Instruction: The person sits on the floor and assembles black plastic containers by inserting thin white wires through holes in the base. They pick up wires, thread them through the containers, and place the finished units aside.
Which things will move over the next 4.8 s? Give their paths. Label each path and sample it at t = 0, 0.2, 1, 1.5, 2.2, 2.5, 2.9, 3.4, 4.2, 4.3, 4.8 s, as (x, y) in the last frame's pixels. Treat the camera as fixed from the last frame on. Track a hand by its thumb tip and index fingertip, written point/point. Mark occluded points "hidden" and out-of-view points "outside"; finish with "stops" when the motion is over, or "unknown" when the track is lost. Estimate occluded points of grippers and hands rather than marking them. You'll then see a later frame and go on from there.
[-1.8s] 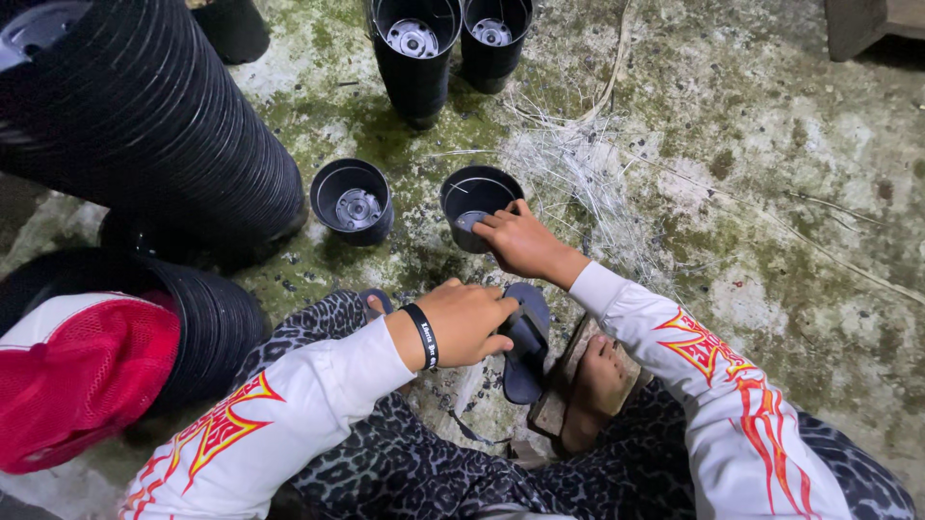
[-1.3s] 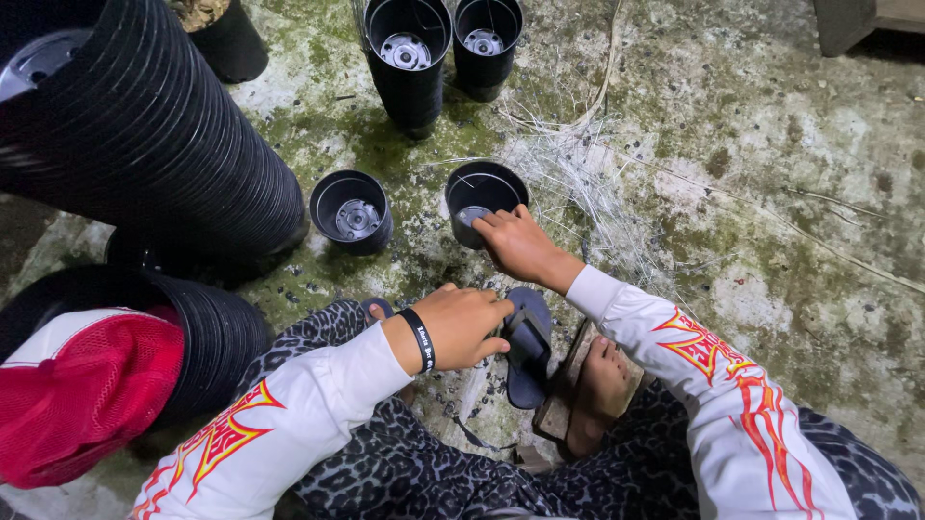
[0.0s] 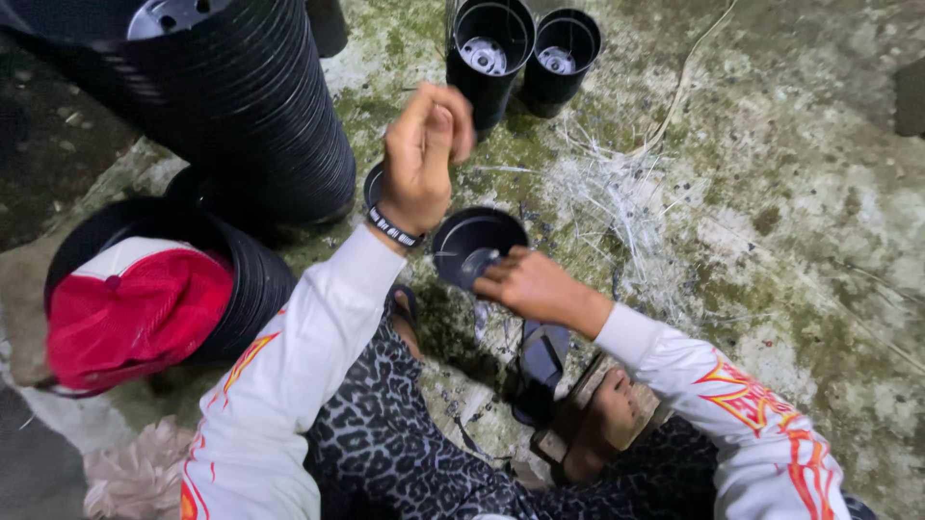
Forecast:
small black plastic pot: (478, 248) (546, 51) outside outside (597, 52) (597, 52) hidden hidden hidden hidden hidden
left hand: (446, 106)/(467, 123) (444, 150)/(424, 47) (567, 218)/(571, 185) (551, 256)/(552, 207) (528, 263)/(532, 236) (533, 271)/(536, 243) (534, 273)/(538, 243) (533, 276)/(534, 243) (526, 289)/(526, 255) stops
right hand: (492, 294)/(482, 283) (593, 167)/(588, 173) (563, 51)/(562, 43) (557, 73)/(564, 43) (674, 162)/(667, 161) (706, 192)/(652, 202) (582, 273)/(577, 266) (500, 294)/(498, 276) (531, 269)/(528, 275) (523, 273)/(517, 277) (542, 281)/(541, 285)

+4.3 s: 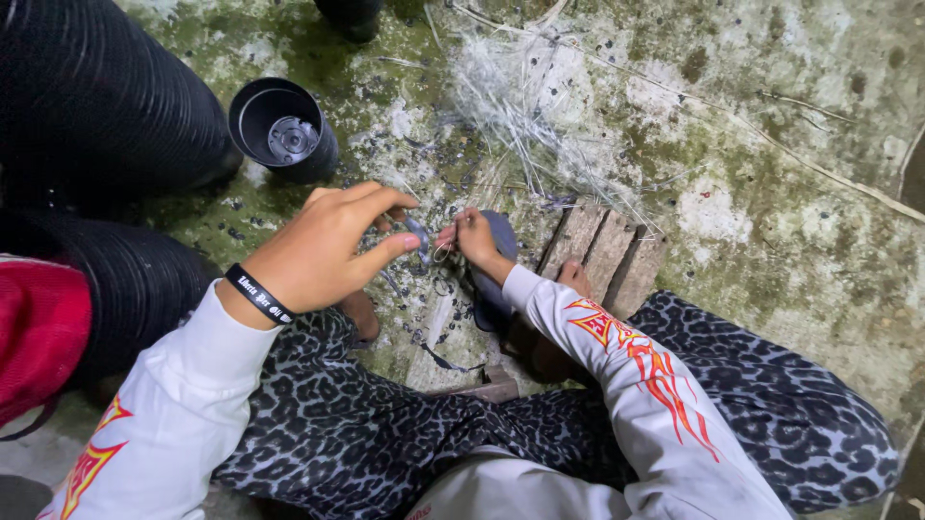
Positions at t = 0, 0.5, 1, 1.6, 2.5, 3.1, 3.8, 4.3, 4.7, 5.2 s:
tangled pile of thin white wires: (520, 108) (520, 108) (520, 108) (520, 108) (520, 108) (545, 104) (540, 89) (536, 83) (540, 88) (542, 102)
left hand: (414, 247)/(411, 205) (409, 251)/(405, 210) (405, 253)/(401, 213) (401, 255)/(398, 216) (399, 259)/(399, 217) (407, 265)/(406, 225) (404, 262)/(403, 219) (405, 266)/(404, 224) stops
right hand: (458, 207)/(454, 213) (479, 211)/(479, 215) (480, 223)/(482, 223) (528, 185)/(525, 186) (541, 99)/(535, 103) (604, 99)/(597, 116) (580, 126)/(578, 115) (558, 118)/(581, 109) (552, 116)/(573, 102) (649, 21)/(641, 38)

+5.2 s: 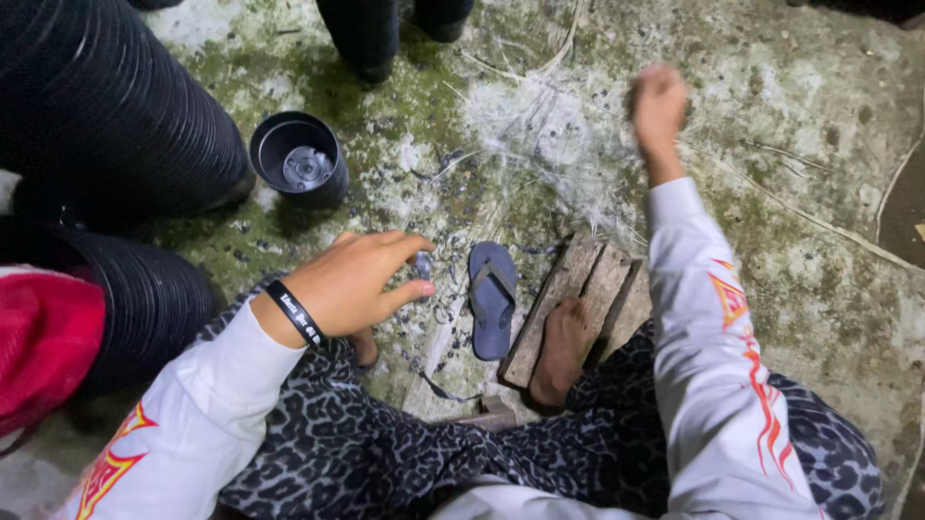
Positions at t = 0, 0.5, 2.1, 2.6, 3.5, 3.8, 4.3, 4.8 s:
thin white wire: hidden hidden hidden (571, 122) (491, 233) (480, 201) (483, 199) (495, 174)
tangled pile of thin white wires: (546, 133) (578, 109) (518, 208) stops
left hand: (427, 286)/(427, 241) (433, 287)/(434, 243) (470, 266)/(470, 224) (505, 162)/(472, 120) (461, 233)/(453, 236) (435, 207)/(418, 216) (420, 204)/(384, 222) (460, 207)/(448, 197)
right hand: (649, 64)/(642, 79) (724, 26)/(707, 42) outside (603, 74)/(591, 106) (532, 247)/(535, 248) (540, 209)/(535, 210) (545, 205)/(574, 192) (544, 186)/(559, 177)

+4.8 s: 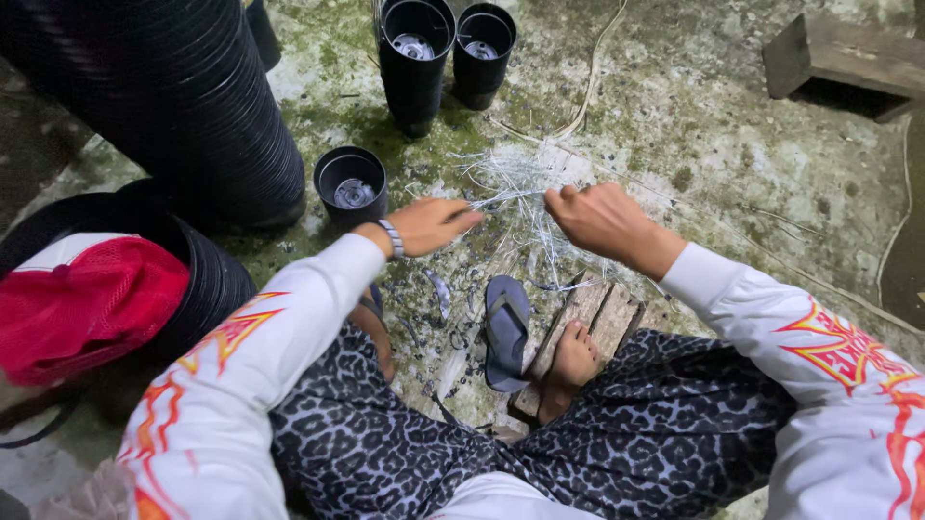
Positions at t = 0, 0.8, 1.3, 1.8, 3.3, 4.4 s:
thin white wire: (512, 199) (517, 223) (515, 211) (515, 229) (518, 249) (513, 228)
left hand: (482, 221)/(472, 218) (514, 232)/(504, 244) (511, 223)/(508, 228) (504, 236)/(493, 243) (490, 246)/(495, 239) (461, 239)/(461, 238)
right hand: (551, 211)/(563, 205) (521, 244)/(539, 228) (519, 228)/(539, 227) (531, 243)/(544, 236) (526, 257)/(560, 260) (562, 227)/(593, 216)

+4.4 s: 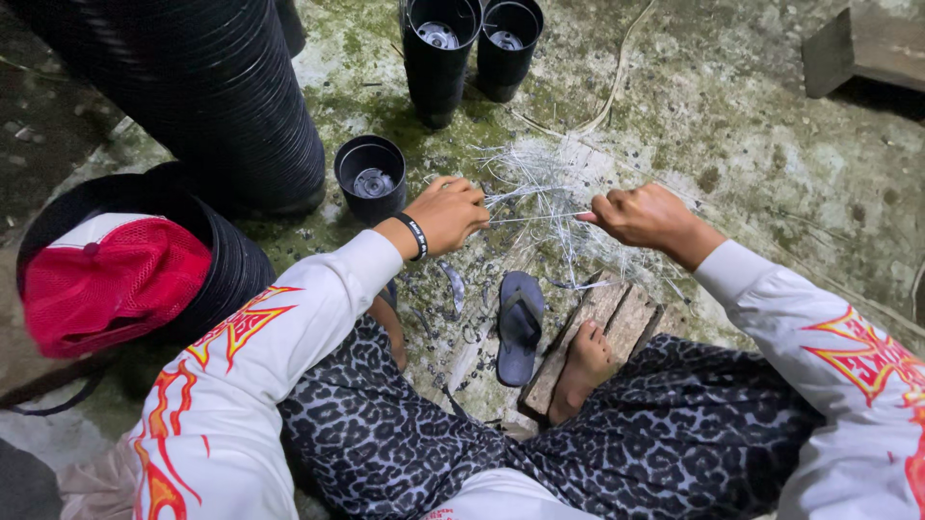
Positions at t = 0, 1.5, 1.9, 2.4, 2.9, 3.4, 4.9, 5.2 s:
thin white wire: (535, 218) (494, 295) (546, 219) (585, 148) (559, 154) (533, 170) (544, 185) (543, 181)
left hand: (481, 226)/(480, 225) (390, 292)/(377, 297) (405, 215)/(411, 239) (429, 146)/(443, 157) (536, 191)/(541, 169) (525, 184)/(528, 170) (527, 200)/(536, 192) (535, 205)/(538, 191)
right hand: (585, 220)/(618, 210) (624, 288)/(659, 307) (662, 219)/(720, 220) (711, 148)/(706, 142) (578, 137)/(579, 145) (545, 167)/(541, 152) (549, 170)/(548, 171) (549, 170)/(556, 172)

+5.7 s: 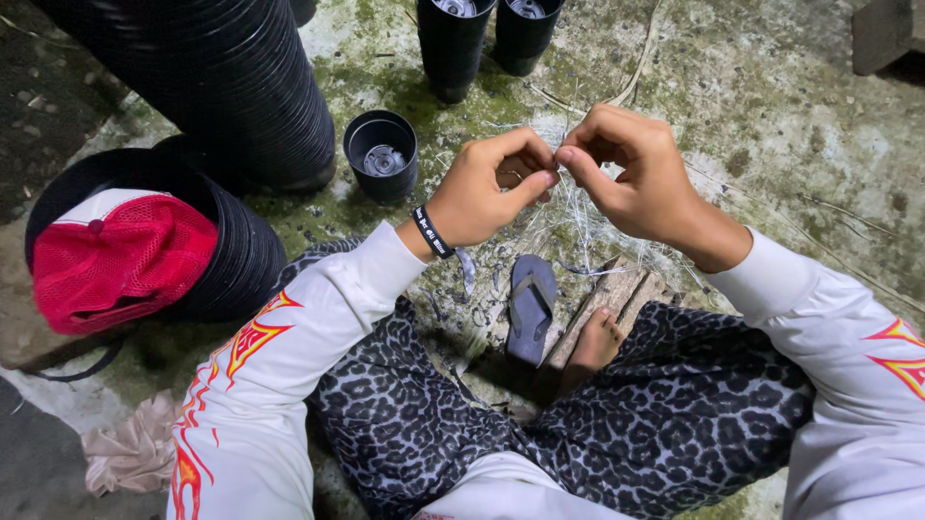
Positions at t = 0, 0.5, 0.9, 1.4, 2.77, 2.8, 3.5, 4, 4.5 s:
left hand: (551, 178)/(551, 169) (551, 176)/(547, 171) (548, 179)/(545, 173) (549, 183)/(543, 178) (549, 173)/(544, 169) (549, 174)/(544, 170) (547, 181)/(540, 175) (546, 182)/(536, 175) (545, 184)/(532, 176)
right hand: (564, 156)/(574, 156) (566, 159)/(575, 157) (564, 164)/(574, 161) (563, 168)/(567, 166) (558, 172)/(565, 168) (558, 172)/(564, 168) (554, 179)/(560, 173) stops

